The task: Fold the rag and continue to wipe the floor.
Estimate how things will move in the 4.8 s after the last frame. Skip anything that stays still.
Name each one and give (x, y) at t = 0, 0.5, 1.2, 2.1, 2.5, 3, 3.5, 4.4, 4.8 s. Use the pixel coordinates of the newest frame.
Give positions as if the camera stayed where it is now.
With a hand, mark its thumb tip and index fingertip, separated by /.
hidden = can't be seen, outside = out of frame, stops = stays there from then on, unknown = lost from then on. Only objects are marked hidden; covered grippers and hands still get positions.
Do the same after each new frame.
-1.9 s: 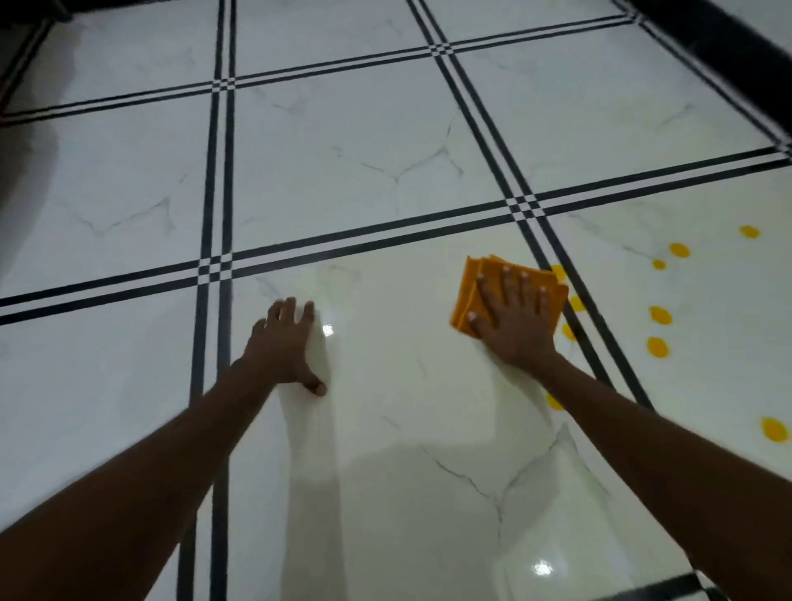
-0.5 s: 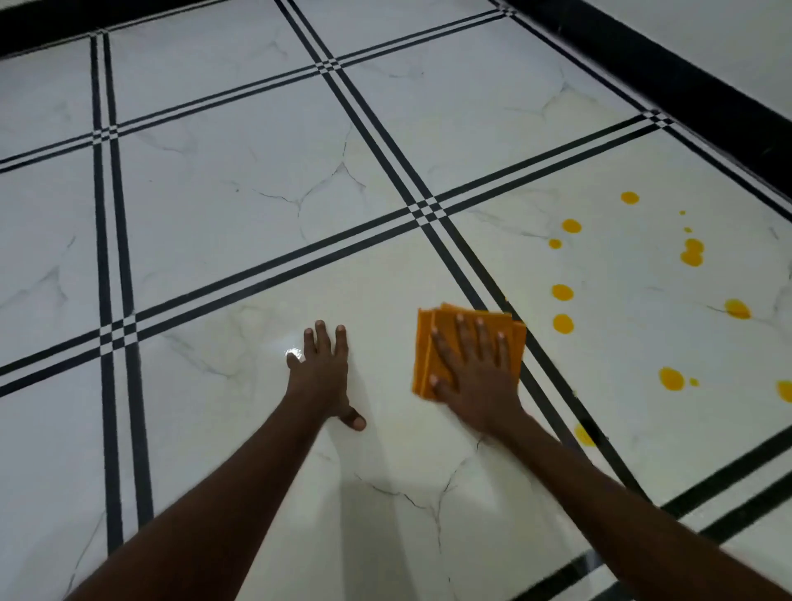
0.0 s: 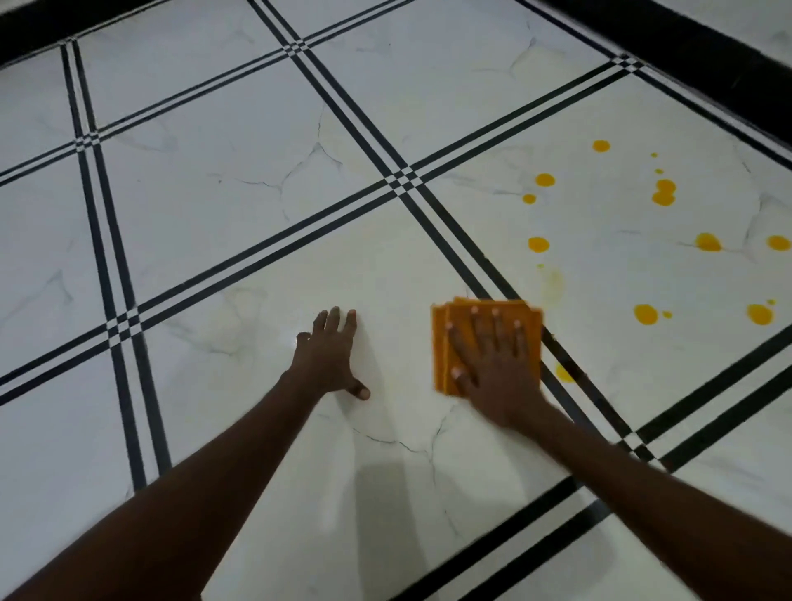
orange rag: (486, 348) (532, 339) (511, 383) (506, 317) (563, 324) (560, 401) (748, 382) (633, 304) outside
left hand: (365, 396)/(349, 307) (385, 409)/(369, 319) (419, 423)/(409, 320) (417, 421)/(413, 320) (427, 420)/(411, 320) (461, 397)/(446, 313) (459, 400)/(447, 308) (534, 377)/(537, 299) (538, 315)/(512, 260)
right hand: (455, 367)/(456, 321) (504, 353)/(505, 310) (481, 400)/(486, 351) (476, 332)/(484, 290) (528, 340)/(538, 301) (614, 385)/(646, 384) (741, 352)/(757, 345) (600, 298)/(631, 274) (774, 322)/outside

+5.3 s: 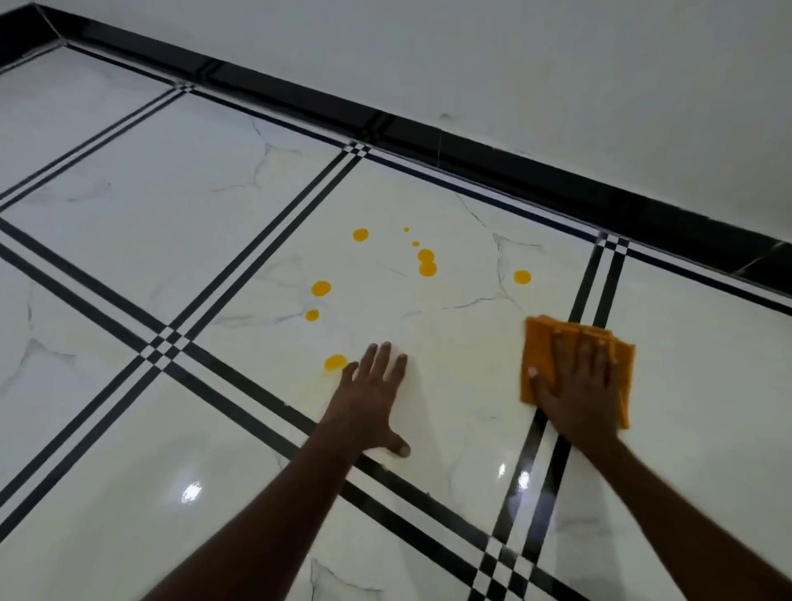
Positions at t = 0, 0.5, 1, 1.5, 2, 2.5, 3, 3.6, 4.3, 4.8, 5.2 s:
orange rag: (577, 371) (506, 356) (454, 326) (386, 281) (361, 268) (377, 293) (370, 333) (410, 344) (410, 394) (370, 364) (372, 300)
left hand: (409, 446)/(401, 347) (369, 388)/(351, 325) (295, 388)/(265, 311) (293, 385)/(262, 307) (290, 386)/(260, 307) (292, 383)/(260, 306) (289, 388)/(234, 321) (264, 440)/(232, 344) (257, 453)/(231, 362) (248, 455)/(228, 360) (248, 456)/(216, 362)
right hand: (534, 368)/(559, 340) (467, 362)/(485, 327) (419, 333)/(438, 303) (357, 287)/(367, 262) (334, 280)/(340, 255) (350, 309)/(354, 277) (343, 351)/(340, 315) (383, 360)/(382, 322) (372, 400)/(388, 359) (333, 374)/(348, 331) (328, 313)/(352, 284)

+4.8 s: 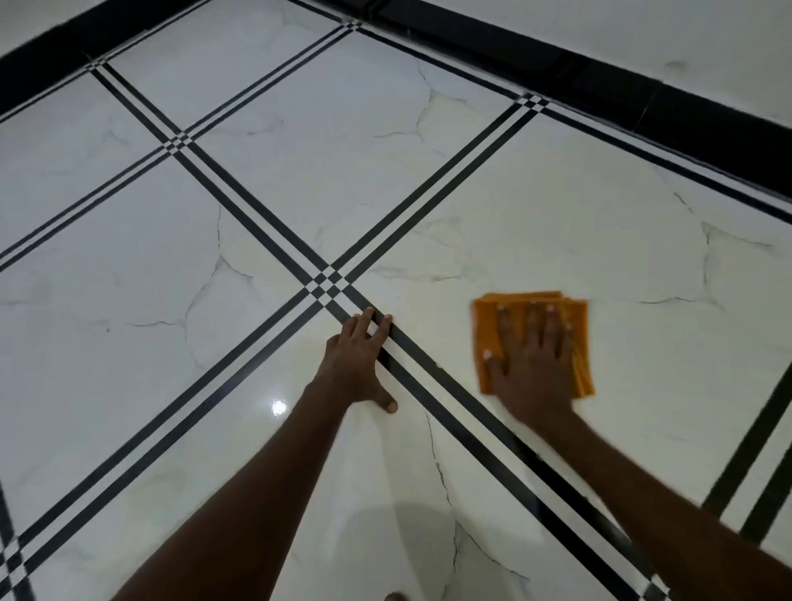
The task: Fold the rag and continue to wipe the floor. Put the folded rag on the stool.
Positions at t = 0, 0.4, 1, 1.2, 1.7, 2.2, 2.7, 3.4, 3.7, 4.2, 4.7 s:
orange rag: (532, 346) (540, 277) (531, 321) (497, 268) (411, 245) hidden hidden hidden hidden hidden hidden
left hand: (396, 405)/(386, 310) (397, 406)/(375, 309) (394, 405)/(371, 309) (387, 391)/(371, 314) (366, 283)/(350, 280) unknown
right hand: (491, 347)/(510, 305) (492, 282)/(515, 254) (490, 336)/(503, 295) (463, 280)/(476, 247) (409, 217)/(381, 221) unknown

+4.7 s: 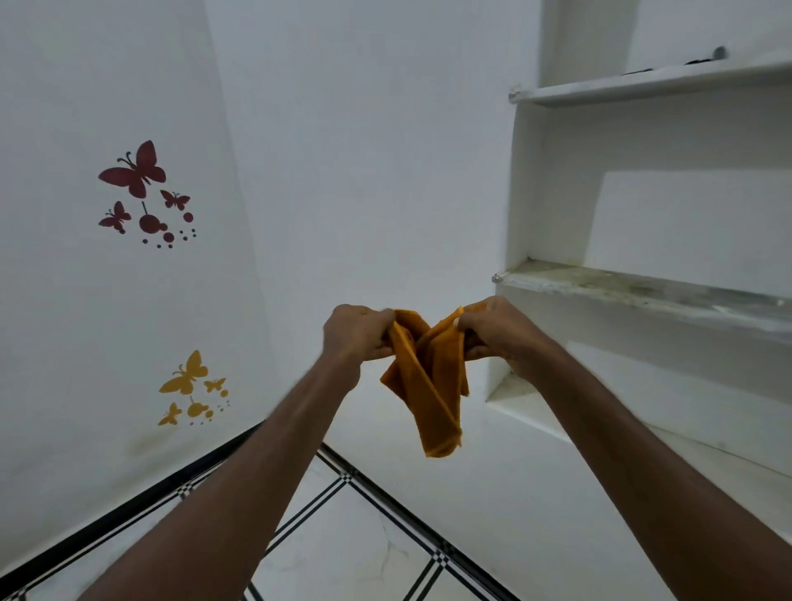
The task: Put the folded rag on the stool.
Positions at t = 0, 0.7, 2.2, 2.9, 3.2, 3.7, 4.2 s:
orange rag: (429, 375) (471, 337) (486, 315) (509, 396) (554, 381) (693, 570) hidden
left hand: (388, 323)/(390, 330) (368, 309)/(380, 301) (391, 255)/(383, 279) (529, 331)/(503, 340) (566, 315)/(558, 318) (615, 454)/(600, 457) unknown
right hand: (463, 326)/(458, 338) (551, 267)/(548, 266) (590, 245)/(586, 255) (540, 304)/(511, 327) (610, 327)/(583, 347) (744, 561)/(687, 522) unknown

